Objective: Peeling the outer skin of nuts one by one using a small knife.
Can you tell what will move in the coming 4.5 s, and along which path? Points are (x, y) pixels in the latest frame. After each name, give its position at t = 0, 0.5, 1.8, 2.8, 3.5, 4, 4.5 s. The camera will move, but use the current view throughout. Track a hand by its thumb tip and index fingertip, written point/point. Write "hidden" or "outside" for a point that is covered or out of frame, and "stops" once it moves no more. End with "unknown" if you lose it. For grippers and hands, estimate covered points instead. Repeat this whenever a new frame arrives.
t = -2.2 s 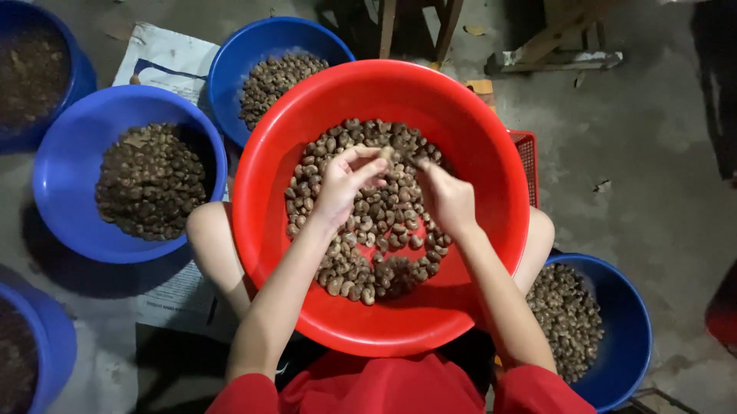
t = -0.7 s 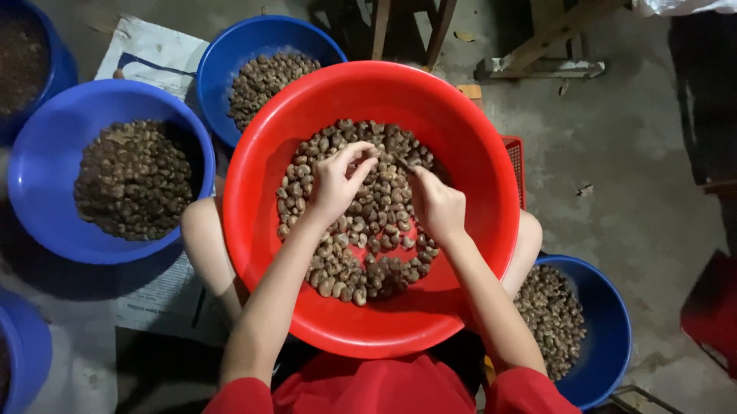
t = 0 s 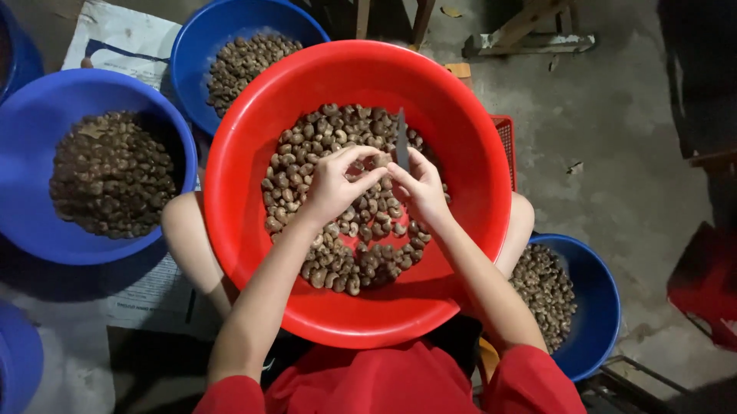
small dark-bladed knife: (402, 145) (408, 143) (556, 149) (391, 156) (407, 145) (391, 156) (411, 150)
brown cashew nut: hidden hidden hidden (371, 148) (390, 167) (368, 148) (381, 163)
left hand: (380, 170)/(380, 155) (378, 160)/(371, 148) (350, 181)/(351, 177) (372, 155)/(369, 143) (387, 175)/(389, 159) (371, 156)/(369, 141) (377, 174)/(376, 160)
right hand: (389, 165)/(391, 157) (408, 155)/(404, 155) (532, 145)/(549, 147) (399, 167)/(397, 160) (393, 164)/(397, 163) (399, 168)/(399, 164) (408, 161)/(405, 159)

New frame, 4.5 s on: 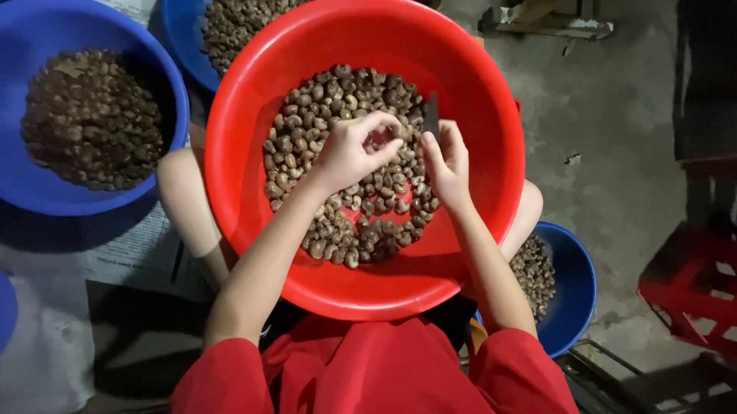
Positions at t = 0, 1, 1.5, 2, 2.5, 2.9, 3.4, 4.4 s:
small dark-bladed knife: (432, 122) (425, 116) (572, 133) (577, 106) (397, 117) (399, 122) (400, 124) (407, 128)
brown cashew nut: hidden hidden hidden hidden (370, 97) (377, 109) (376, 114) (384, 114)
left hand: (396, 143)/(398, 128) (401, 139)/(398, 129) (402, 169)/(402, 155) (416, 147)/(416, 148) (365, 109)/(359, 92) (373, 119)/(369, 104) (373, 125)/(359, 94) (379, 123)/(354, 96)
right hand: (428, 134)/(425, 131) (428, 126)/(425, 125) (537, 129)/(543, 132) (550, 110)/(555, 107) (405, 139)/(408, 129) (407, 136)/(407, 128) (410, 138)/(411, 128) (409, 139)/(409, 134)

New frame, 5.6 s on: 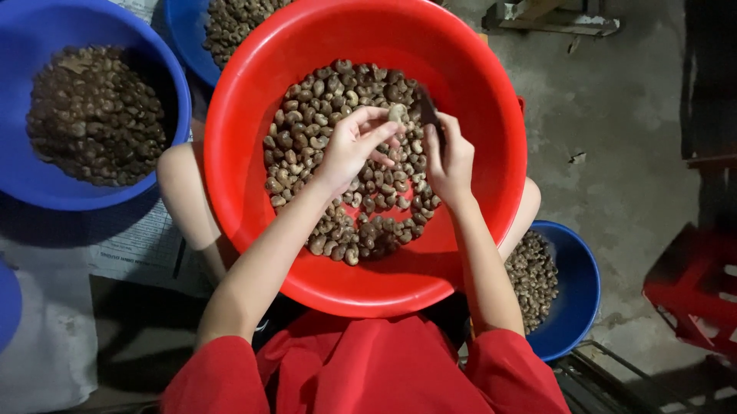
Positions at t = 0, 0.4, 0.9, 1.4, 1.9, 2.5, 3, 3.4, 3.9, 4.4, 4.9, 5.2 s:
small dark-bladed knife: (428, 113) (415, 120) (418, 118) (516, 104) (617, 177) (534, 82) (488, 83) (442, 94) (416, 101) (418, 109) (426, 112) (423, 114)
left hand: (396, 123)/(396, 114) (395, 124)/(394, 112) (393, 122)/(392, 109) (385, 137)/(387, 112) (387, 159)/(365, 120) (301, 114)/(303, 104) (317, 117)/(324, 102) (358, 126)/(358, 110) (393, 108)/(391, 83) (396, 108)/(394, 89) (393, 105)/(395, 88) (402, 113)/(401, 90)
right hand: (433, 126)/(427, 117) (418, 128)/(417, 122) (422, 127)/(422, 120) (479, 111)/(494, 115) (597, 173)/(606, 171) (524, 85)/(517, 89) (484, 94)/(488, 90) (440, 103)/(445, 99) (420, 112)/(419, 108) (417, 115)/(417, 110) (431, 113)/(428, 112) (425, 116)/(423, 111)

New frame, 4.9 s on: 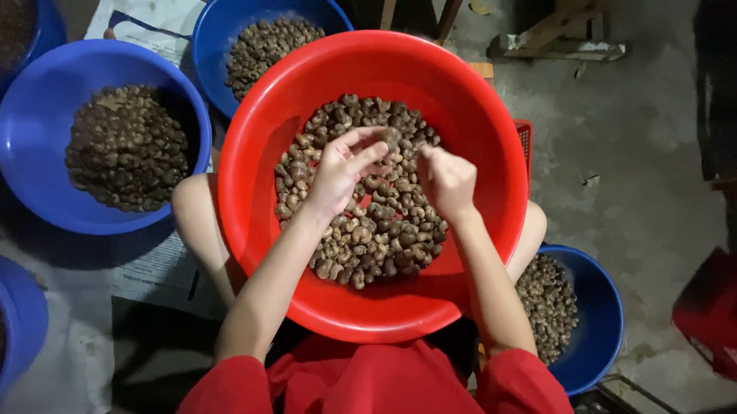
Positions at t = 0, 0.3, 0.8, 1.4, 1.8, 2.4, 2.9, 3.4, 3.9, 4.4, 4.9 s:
small dark-bladed knife: (419, 151) (417, 152) (425, 132) (404, 145) (422, 131) (410, 147) (432, 131) (586, 161) (508, 125) (409, 134) (407, 139)
brown cashew nut: (390, 138) (397, 144) (401, 163) (381, 134) (401, 152) (386, 145) (387, 142) hidden hidden hidden hidden
left hand: (387, 145)/(389, 129) (395, 153)/(393, 132) (401, 171)/(407, 156) (376, 142)/(376, 126) (399, 159)/(399, 141) (382, 156)/(376, 144) (383, 151)/(383, 143) (387, 152)/(378, 154) (386, 163)/(381, 160) (393, 143)/(391, 138) (389, 138)/(388, 134)
right hand: (424, 152)/(421, 150) (419, 154)/(417, 149) (408, 155)/(412, 146) (412, 156)/(410, 156) (411, 153)/(409, 145) (413, 154)/(418, 155) (436, 140)/(432, 154) (559, 153)/(567, 156) (497, 141)/(511, 128) (421, 155)/(419, 147) (417, 159)/(415, 151)

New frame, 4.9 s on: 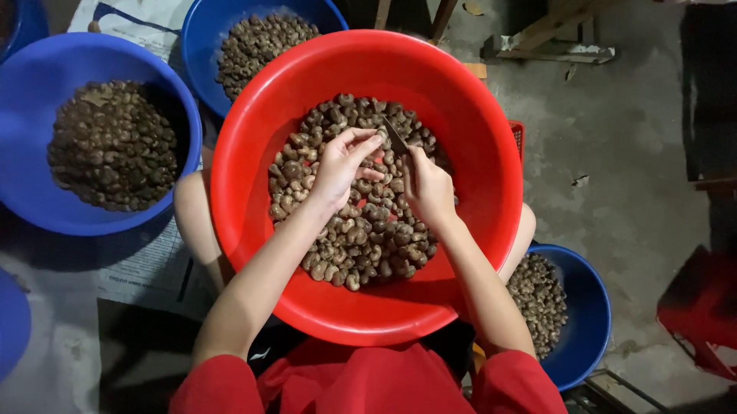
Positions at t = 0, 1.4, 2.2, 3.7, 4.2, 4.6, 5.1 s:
small dark-bladed knife: (397, 139) (428, 130) (426, 140) (400, 150) (467, 128) (600, 183) (441, 116)
brown cashew nut: (381, 135) (396, 145) (384, 146) (383, 154) hidden hidden hidden
left hand: (380, 138)/(379, 134) (392, 154)/(392, 140) (376, 153)/(379, 141) (382, 166)/(375, 149) (373, 156)/(390, 149) (349, 184)/(352, 186) (374, 177)/(371, 165)
right hand: (407, 160)/(406, 152) (416, 146)/(415, 142) (423, 148)/(424, 153) (411, 163)/(410, 156) (448, 147)/(457, 142) (579, 181)/(589, 183) (431, 134)/(433, 132)

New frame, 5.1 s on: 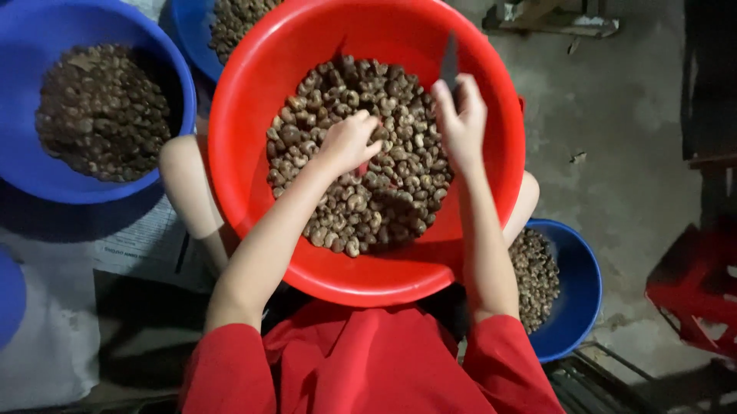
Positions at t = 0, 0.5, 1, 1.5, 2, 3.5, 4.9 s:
small dark-bladed knife: (450, 69) (426, 86) (419, 91) (419, 92) (424, 91) (424, 87) (432, 87)
brown cashew nut: hidden (399, 105) (377, 89) (379, 89) (391, 101) (403, 122) hidden
left hand: (375, 140)/(372, 127) (393, 114)/(397, 97) (375, 99)/(372, 81) (376, 99)/(374, 83) (386, 109)/(389, 96) (399, 130)/(398, 115) (416, 142)/(420, 122)
right hand: (439, 89)/(440, 88) (411, 106)/(415, 100) (430, 109)/(430, 103) (428, 111)/(431, 111) (425, 105)/(423, 109) (411, 113)/(415, 103) (421, 105)/(426, 104)

